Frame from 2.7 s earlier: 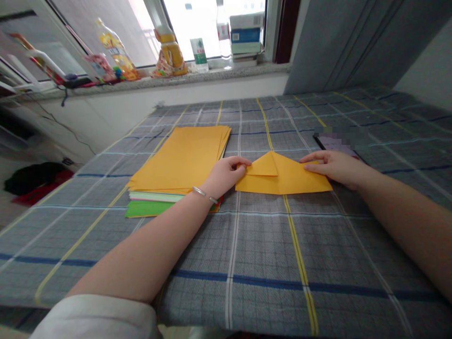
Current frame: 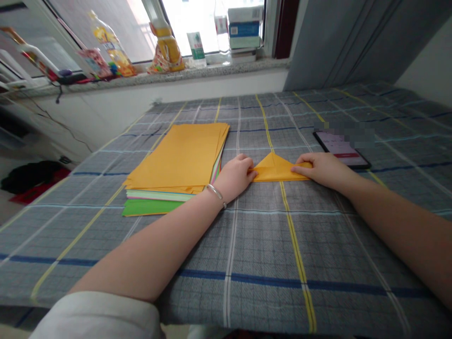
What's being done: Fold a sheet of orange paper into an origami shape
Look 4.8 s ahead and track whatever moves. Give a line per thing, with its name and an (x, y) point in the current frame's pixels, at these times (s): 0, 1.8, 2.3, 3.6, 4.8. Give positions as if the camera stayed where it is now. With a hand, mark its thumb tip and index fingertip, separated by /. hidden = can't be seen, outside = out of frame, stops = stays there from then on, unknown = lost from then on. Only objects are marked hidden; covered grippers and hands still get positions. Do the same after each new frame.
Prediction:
left hand: (254, 172)/(250, 175) (273, 196)/(283, 177) (273, 196)/(285, 179) (269, 200)/(276, 182) (249, 185)/(248, 189)
right hand: (291, 169)/(296, 171) (309, 176)/(316, 177) (311, 180)/(324, 181) (291, 180)/(278, 183) (311, 183)/(301, 189)

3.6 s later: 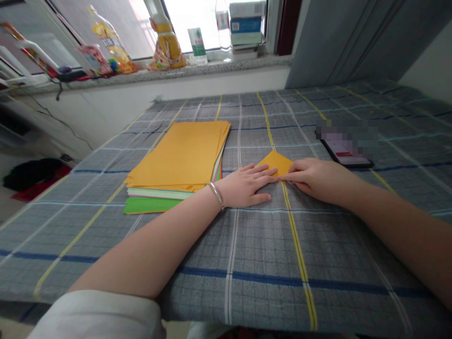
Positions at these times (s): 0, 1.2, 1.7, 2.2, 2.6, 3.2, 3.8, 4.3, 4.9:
folded orange paper sheet: (278, 166) (277, 169) (277, 169) (277, 168) (277, 168) (275, 163) (275, 164) (272, 158) (272, 159)
left hand: (271, 198)/(278, 180) (250, 184)/(249, 187) unknown
right hand: (292, 179)/(280, 181) (313, 181)/(302, 188) unknown

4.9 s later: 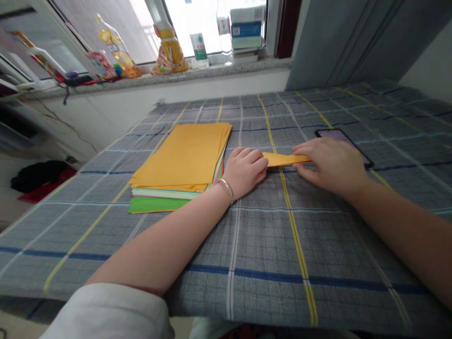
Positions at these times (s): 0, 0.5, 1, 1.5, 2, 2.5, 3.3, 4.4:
folded orange paper sheet: (273, 159) (274, 164) (275, 163) (284, 159) (284, 158) (284, 159) (284, 160) (284, 165)
left hand: (265, 166)/(262, 167) (268, 173)/(265, 173) (258, 170)/(257, 170) (251, 169)/(250, 169) (254, 167)/(254, 163) (250, 163)/(251, 163) (251, 164)/(253, 164) (263, 174)/(261, 162)
right hand: (299, 162)/(296, 156) (282, 173)/(281, 174) (291, 169)/(290, 172) (300, 163)/(297, 165) (301, 162)/(299, 164) (301, 166)/(297, 167) (301, 166)/(298, 167) (289, 171)/(296, 142)

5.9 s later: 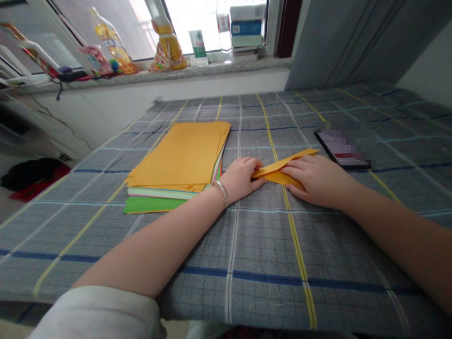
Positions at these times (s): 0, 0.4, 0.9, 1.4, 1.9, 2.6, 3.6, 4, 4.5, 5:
folded orange paper sheet: (282, 170) (285, 163) (288, 159) (288, 160) (287, 160) (284, 168) (286, 164) (286, 165) (288, 162) (291, 169)
left hand: (263, 181)/(261, 169) (272, 190)/(271, 168) (266, 185)/(266, 177) (263, 183)/(265, 177) (260, 183)/(266, 174) (258, 183)/(270, 167) (256, 190)/(258, 191) (254, 190)/(253, 194) (268, 185)/(272, 178) (268, 194)/(274, 182)
right hand: (286, 185)/(281, 174) (279, 189)/(272, 182) (272, 181)/(277, 184) (273, 181)/(277, 184) (276, 184)/(265, 189) (293, 181)/(282, 189) (290, 185)/(275, 188) (288, 186)/(275, 188) (286, 187)/(273, 187) (302, 158)/(298, 150)

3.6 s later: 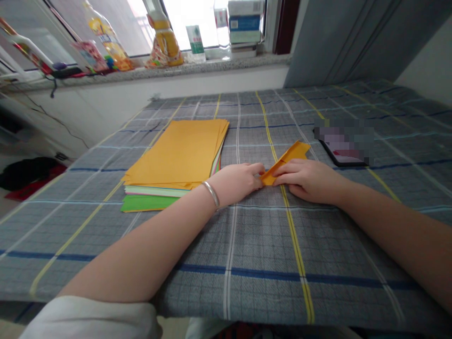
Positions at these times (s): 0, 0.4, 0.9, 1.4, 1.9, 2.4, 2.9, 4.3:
folded orange paper sheet: (285, 162) (285, 162) (287, 159) (290, 167) (291, 166) (277, 145) (269, 158) (256, 163)
left hand: (255, 188)/(256, 189) (253, 188)/(251, 192) (266, 183)/(270, 176) (267, 191)/(273, 180) (268, 184)/(278, 175) (254, 170)/(258, 157) (256, 173)/(262, 175) (276, 185)/(275, 187)
right hand: (288, 183)/(273, 186) (287, 184)/(274, 186) (285, 184)/(271, 185) (301, 155)/(296, 148) (295, 160)/(296, 148) (301, 156)/(299, 149) (292, 164)/(287, 154) (283, 180)/(283, 184)

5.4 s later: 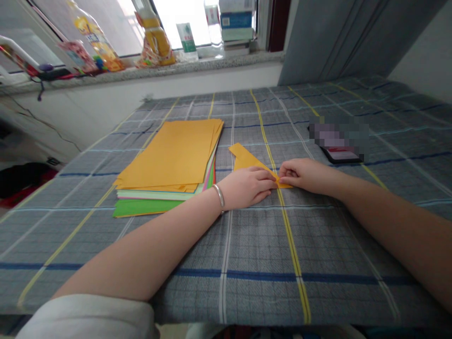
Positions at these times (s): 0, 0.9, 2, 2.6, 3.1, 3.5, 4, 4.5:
left hand: (271, 192)/(279, 190) (270, 194)/(279, 189) (266, 195)/(278, 189) (264, 193)/(275, 190) (259, 192)/(273, 190) (258, 192)/(270, 192) (259, 189)/(267, 190) (255, 179)/(267, 170)
right hand: (278, 181)/(283, 183) (288, 184)/(285, 188) (297, 189)/(293, 195) unknown

